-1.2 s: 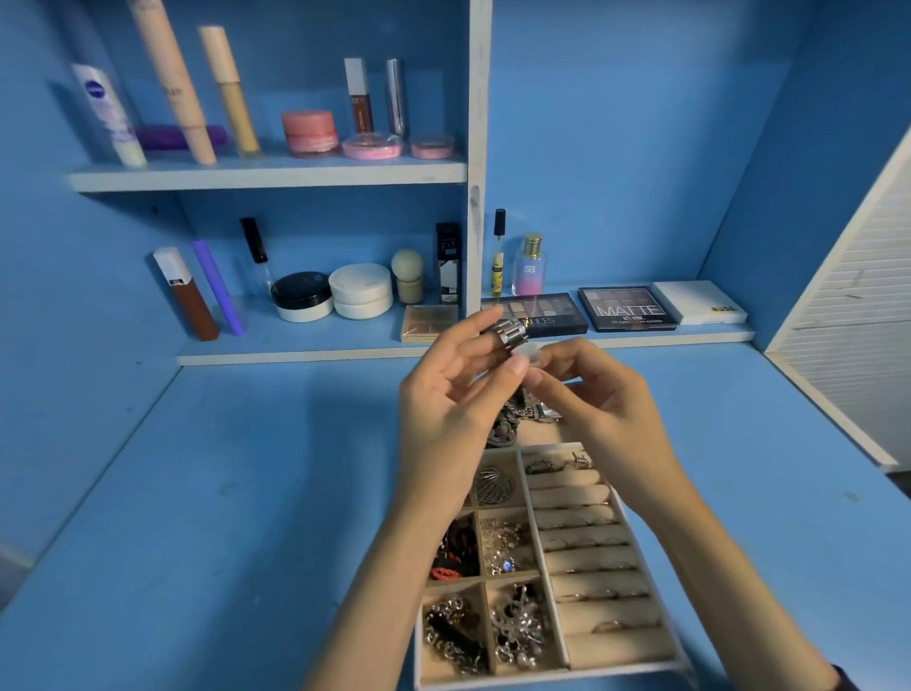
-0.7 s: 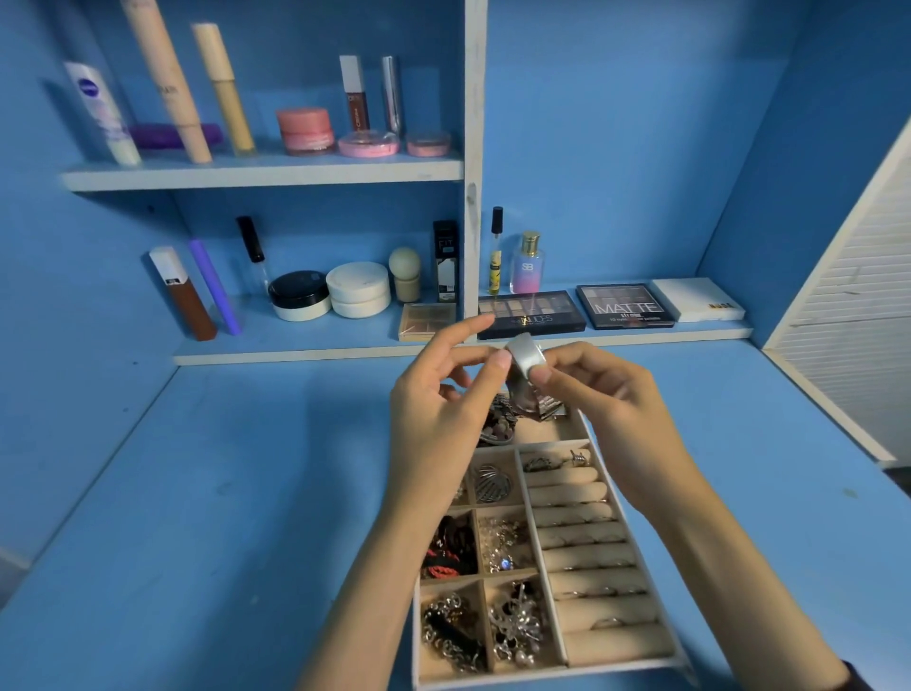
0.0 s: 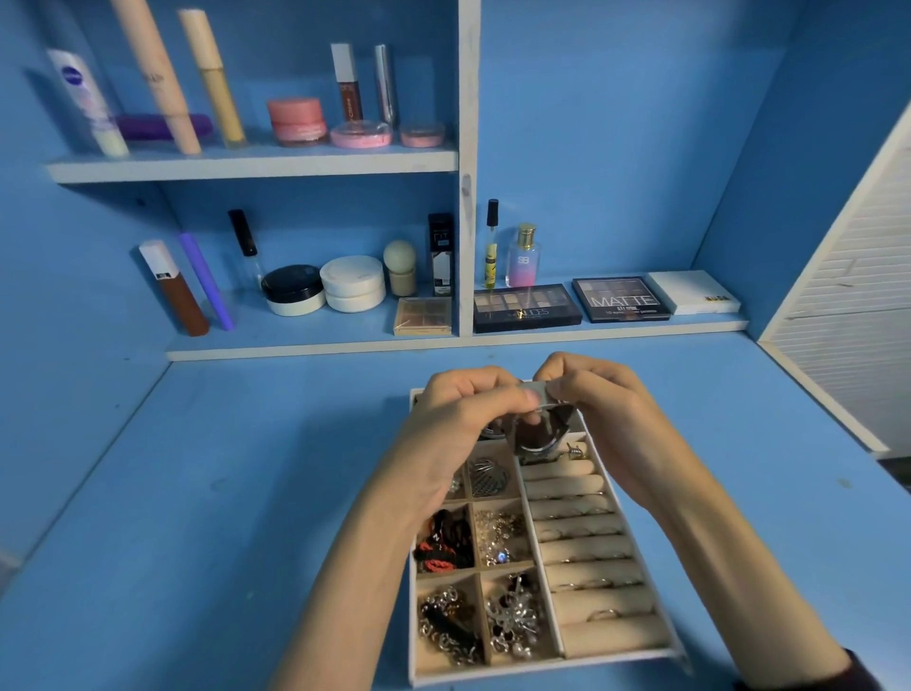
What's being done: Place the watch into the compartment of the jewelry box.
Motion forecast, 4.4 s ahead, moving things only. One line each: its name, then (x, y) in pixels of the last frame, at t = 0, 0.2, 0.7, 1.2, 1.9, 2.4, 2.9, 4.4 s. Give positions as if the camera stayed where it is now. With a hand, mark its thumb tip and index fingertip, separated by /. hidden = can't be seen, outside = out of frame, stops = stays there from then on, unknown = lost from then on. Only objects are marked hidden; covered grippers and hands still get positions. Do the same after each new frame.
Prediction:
silver metal wristwatch: (538, 423) (527, 383) (563, 354) (556, 401) (536, 417) stops
white compartment jewelry box: (527, 524) (527, 524) (527, 524) (527, 524) (527, 524) (527, 524) (511, 484) (530, 494)
left hand: (544, 396)/(545, 418) (526, 366)/(528, 387) (549, 313)/(551, 337) (535, 395)/(547, 383) (523, 389)/(524, 395) (495, 384)/(493, 385) (408, 390)/(405, 396) (380, 462)/(412, 441)
right hand: (544, 390)/(543, 406) (537, 364)/(508, 357) (584, 374)/(560, 332) (549, 433)/(545, 386) (569, 408)/(537, 397) (603, 383)/(577, 380) (650, 409)/(652, 377) (653, 467)/(626, 414)

